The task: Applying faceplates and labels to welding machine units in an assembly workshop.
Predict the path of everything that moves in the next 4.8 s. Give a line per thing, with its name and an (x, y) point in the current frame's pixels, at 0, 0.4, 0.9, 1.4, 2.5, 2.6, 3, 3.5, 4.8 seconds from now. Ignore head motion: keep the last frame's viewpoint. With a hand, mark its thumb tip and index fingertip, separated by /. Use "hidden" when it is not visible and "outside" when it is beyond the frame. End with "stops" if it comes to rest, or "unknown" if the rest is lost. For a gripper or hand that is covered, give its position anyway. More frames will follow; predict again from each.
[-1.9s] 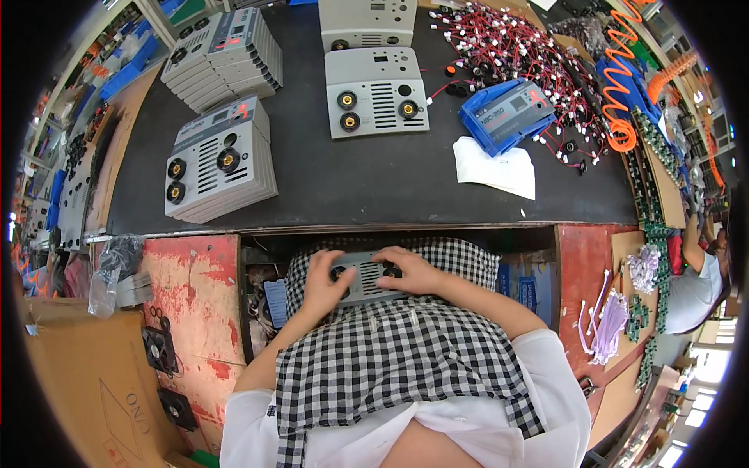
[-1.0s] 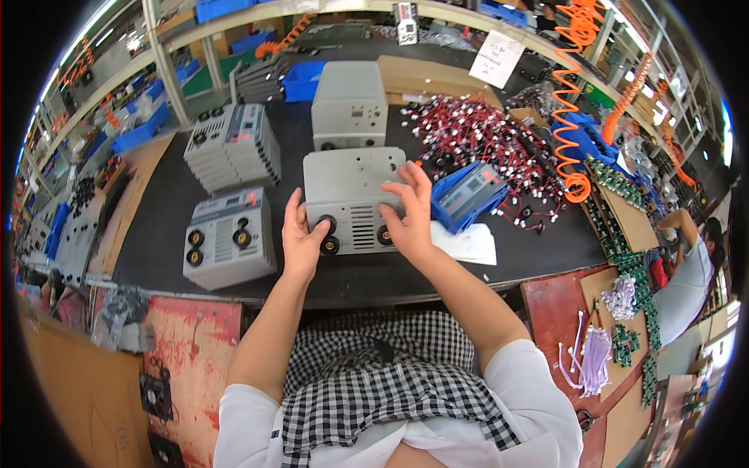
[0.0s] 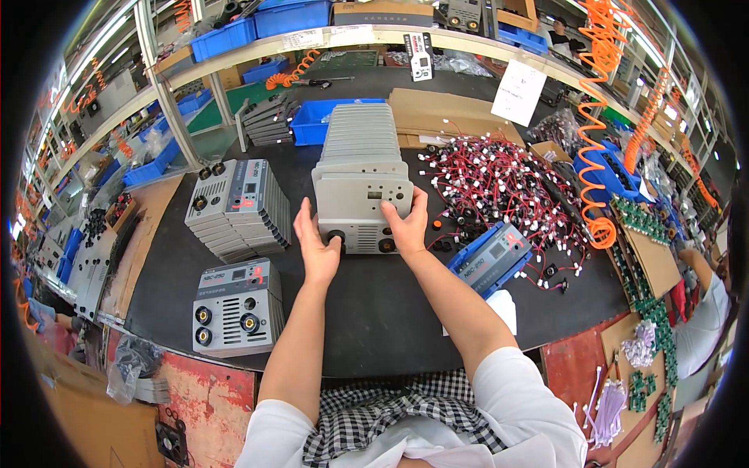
gray welder front panel: (363, 215) (366, 213) (372, 209) (372, 209) (372, 209) (372, 209) (372, 209) (369, 227) (388, 353)
row of nested gray panels: (362, 140) (362, 140) (362, 140) (362, 140) (362, 140) (362, 140) (362, 140) (365, 157) (378, 245)
short stack of labeled panels: (236, 308) (236, 308) (242, 307) (245, 346) (209, 169) (211, 169) stops
left hand: (335, 239)/(309, 200) (346, 245)/(311, 221) (259, 389)/(250, 374) (247, 383)/(238, 370) (166, 166)/(184, 164) (164, 170)/(183, 167) (182, 221)/(166, 209) (340, 232)/(316, 197) (357, 352)/(319, 305)
right hand: (384, 204)/(405, 188) (391, 209)/(418, 195) (270, 260)/(276, 255) (279, 336)/(290, 317) (241, 181)/(260, 172) (241, 187)/(259, 175) (286, 198)/(293, 174) (414, 128)/(409, 139) (405, 162)/(382, 176)

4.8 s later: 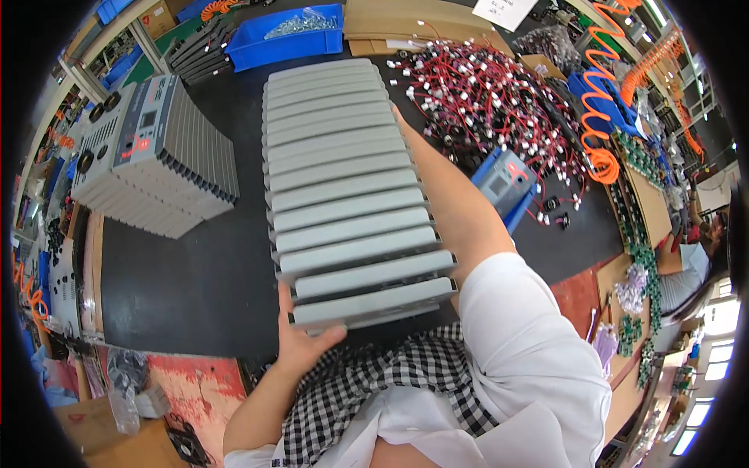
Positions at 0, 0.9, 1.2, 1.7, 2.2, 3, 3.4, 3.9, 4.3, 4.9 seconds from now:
gray welder front panel: (373, 311) (352, 279) (353, 287) (347, 283) (352, 276) (375, 320) stops
NBC-250 faceplate label: hidden hidden hidden (481, 184) (483, 180) (462, 441) (445, 413) (325, 388) (256, 384) (400, 433)
white label backing sheet: hidden hidden hidden hidden hidden (511, 421) (485, 401) (443, 357) (473, 261) (510, 309)
left hand: (338, 330)/(283, 276) (302, 315)/(294, 296) (313, 323)/(299, 303) (318, 327)/(310, 322) (317, 324)/(306, 315) outside/(425, 392) outside/(383, 369) (234, 385)/(247, 360) (227, 453)/(214, 412) (406, 424)/(394, 436)
right hand: (366, 75)/(338, 94) (418, 325)/(421, 296) (422, 323)/(433, 291) (490, 181)/(515, 152) (510, 158)/(520, 159) (403, 427)/(418, 415) (392, 427)/(406, 415) (452, 327)/(460, 330) (502, 268)/(493, 254) (404, 427)/(413, 418)

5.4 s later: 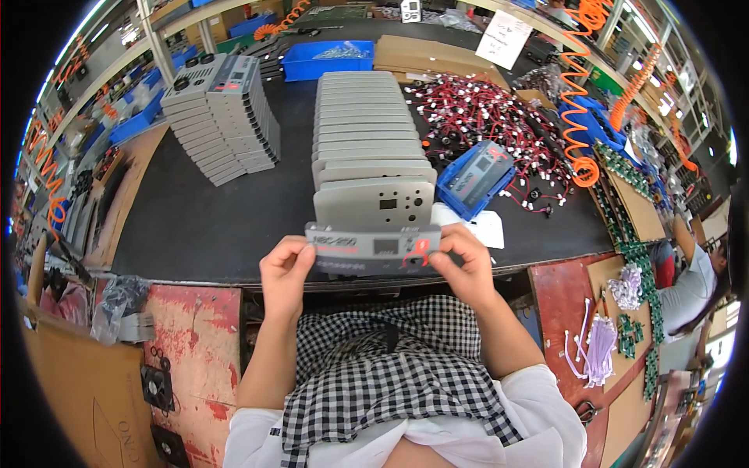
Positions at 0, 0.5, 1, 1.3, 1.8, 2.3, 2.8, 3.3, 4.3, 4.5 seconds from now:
gray welder front panel: (374, 215) (374, 215) (374, 215) (376, 234) (375, 236) (329, 254) (239, 232) (268, 237) stops
NBC-250 faceplate label: (373, 249) (375, 213) (375, 210) (373, 210) (371, 213) (305, 248) (235, 207) (261, 207) stops
NBC-250 faceplate label: hidden hidden hidden hidden hidden (502, 173) (477, 175) (485, 155) (420, 246) (421, 242)
left hand: (313, 250)/(312, 250) (326, 219)/(320, 229) (324, 217)/(318, 228) (319, 218)/(311, 230) (312, 222)/(300, 237) (230, 254)/(225, 235) (207, 220)/(190, 212) (290, 257)/(289, 238) (370, 316)/(372, 249) (347, 345)/(369, 245)
right hand: (430, 258)/(433, 254) (426, 219)/(430, 218) (424, 216)/(430, 217) (418, 215)/(428, 220) (413, 222)/(430, 230) (390, 251)/(413, 249) (485, 176)/(502, 156) (486, 171)/(496, 170) (367, 301)/(381, 289) (366, 298)/(378, 289)

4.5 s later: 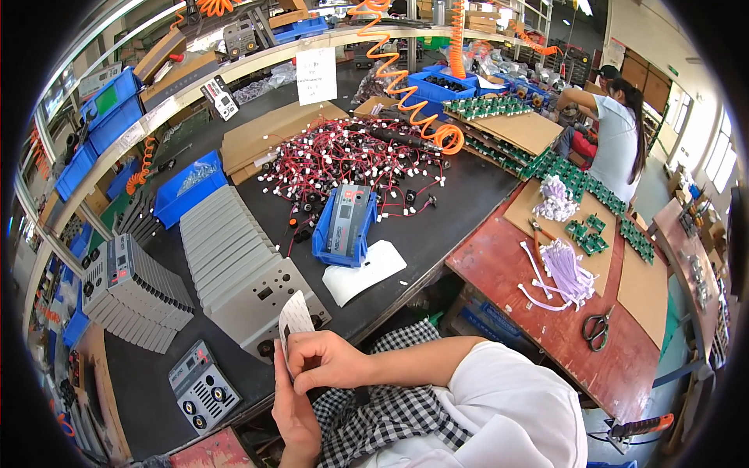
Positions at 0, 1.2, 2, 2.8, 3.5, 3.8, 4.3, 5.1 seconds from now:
gray welder front panel: (267, 309) (267, 309) (267, 309) (267, 309) (267, 309) (267, 309) (267, 309) (256, 328)
NBC-250 faceplate label: (284, 342) (279, 352) (222, 360) (218, 353) (254, 327) (254, 310) (252, 309) (253, 304)
white label backing sheet: (297, 317) (290, 328) (303, 318) (352, 276) stops
left hand: (285, 440)/(275, 351) (285, 463)/(277, 355) (186, 395)/(191, 384) (295, 391)/(280, 392) (236, 340)/(236, 342) (238, 326)/(237, 333) (238, 325)/(238, 335) (233, 324)/(231, 339)
right hand: (297, 392)/(302, 380) (303, 395)/(305, 385) (347, 305)/(336, 298) (334, 328)/(331, 316) (315, 297)/(319, 290) (308, 278)/(313, 276) (307, 277)/(311, 275) (297, 276)/(316, 276)

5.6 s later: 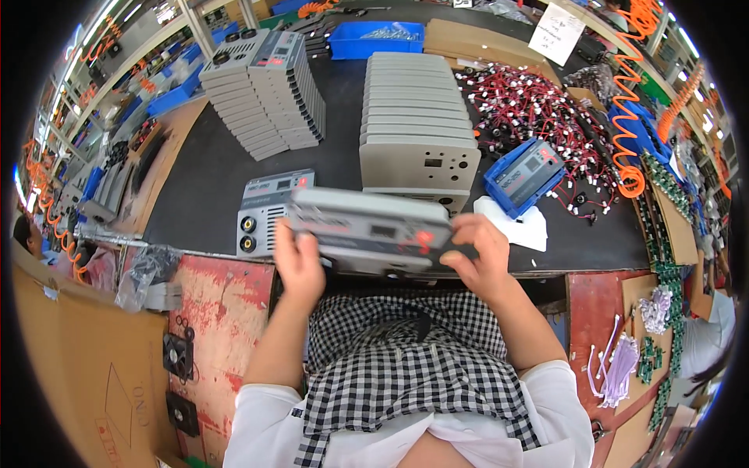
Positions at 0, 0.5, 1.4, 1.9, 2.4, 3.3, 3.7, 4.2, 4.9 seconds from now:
gray welder front panel: (369, 238) (273, 212) stops
NBC-250 faceplate label: (367, 229) (269, 184) (276, 185) stops
NBC-250 faceplate label: (529, 171) (529, 171) (523, 172) (485, 207) (456, 257) (383, 206) (398, 203) (416, 203) (418, 171)
white label backing sheet: hidden hidden hidden (480, 198) (470, 234) (468, 229) (503, 223) (525, 222) (525, 222)
left hand: (302, 228)/(302, 220) (252, 202)/(233, 193) (354, 240)/(344, 220) (435, 282)/(434, 226) (412, 337)/(415, 232) (298, 210)/(308, 206) (293, 255)/(306, 227) (429, 285)/(418, 274) (366, 180)/(361, 185)
right hand: (438, 255)/(462, 242) (444, 229)/(455, 217) (542, 164)/(554, 155) (474, 246)/(482, 236) (410, 279)/(417, 273) (505, 244)/(508, 238) (538, 239)/(533, 229) (429, 274)/(438, 266) (467, 186)/(473, 187)

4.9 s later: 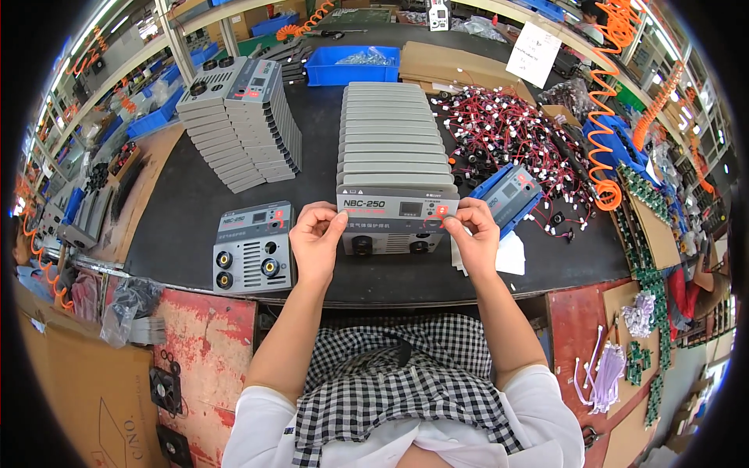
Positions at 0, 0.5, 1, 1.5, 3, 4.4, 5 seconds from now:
gray welder front panel: (396, 228) (396, 228) (395, 221) (392, 223) (262, 250) stops
NBC-250 faceplate label: (397, 209) (398, 206) (392, 202) (388, 204) (254, 222) (265, 219) (265, 219)
NBC-250 faceplate label: (511, 195) (511, 195) (511, 195) (511, 195) (491, 196) (431, 288) (412, 287)
left hand: (345, 216)/(340, 221) (345, 211)/(341, 218) (341, 212)/(335, 218) (341, 216)/(326, 215) (255, 261)/(239, 239) (434, 361)/(413, 269) (392, 357)/(402, 271)
right hand: (446, 219)/(451, 220) (445, 213)/(450, 215) (440, 211)/(447, 215) (434, 214)/(448, 222) (518, 195)/(530, 185) (408, 326)/(420, 320) (400, 304)/(401, 305)

